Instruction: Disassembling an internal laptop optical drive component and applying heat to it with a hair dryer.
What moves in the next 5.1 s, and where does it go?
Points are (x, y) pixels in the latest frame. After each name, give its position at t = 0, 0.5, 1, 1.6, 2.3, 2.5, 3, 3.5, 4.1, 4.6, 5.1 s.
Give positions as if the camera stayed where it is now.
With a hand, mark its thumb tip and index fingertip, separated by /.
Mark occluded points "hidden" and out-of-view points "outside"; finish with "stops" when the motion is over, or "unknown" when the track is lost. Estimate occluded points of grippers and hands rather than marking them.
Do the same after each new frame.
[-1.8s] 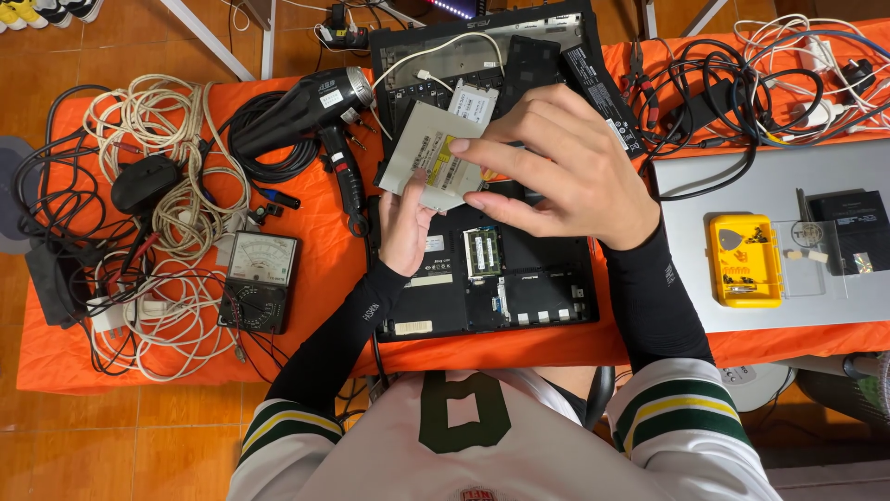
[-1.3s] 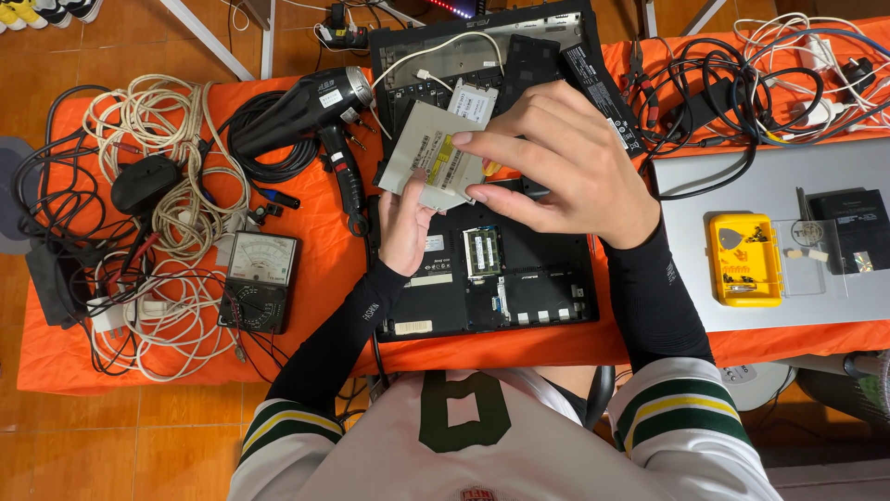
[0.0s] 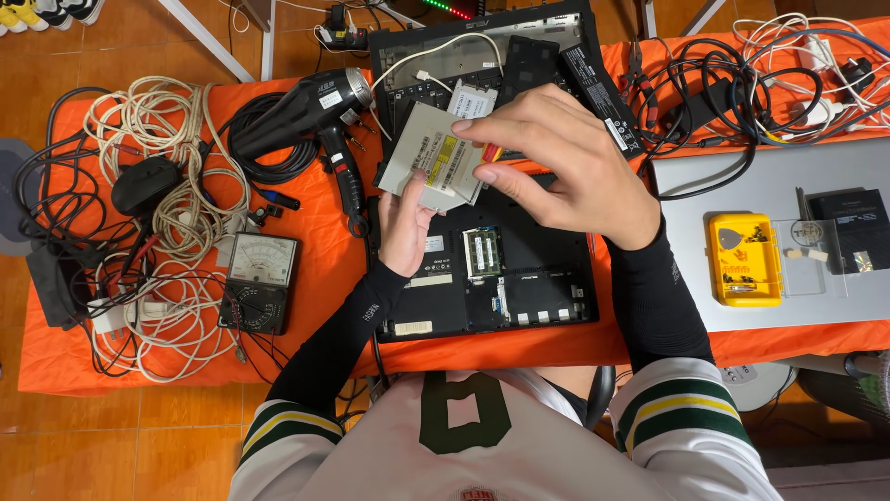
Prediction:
red and yellow screwdriver: (491, 154) (491, 164) (487, 166) (495, 176) (491, 168) (487, 169) (492, 166) (489, 167) (485, 169) stops
right hand: (479, 178)/(469, 134) (478, 182)/(466, 145) (474, 189)/(461, 143) (473, 202)/(459, 158) (476, 192)/(461, 145) (478, 194)/(464, 147) (478, 188)/(459, 146) (480, 186)/(460, 146) (476, 187)/(457, 149) (478, 187)/(457, 147) (472, 201)/(454, 151)

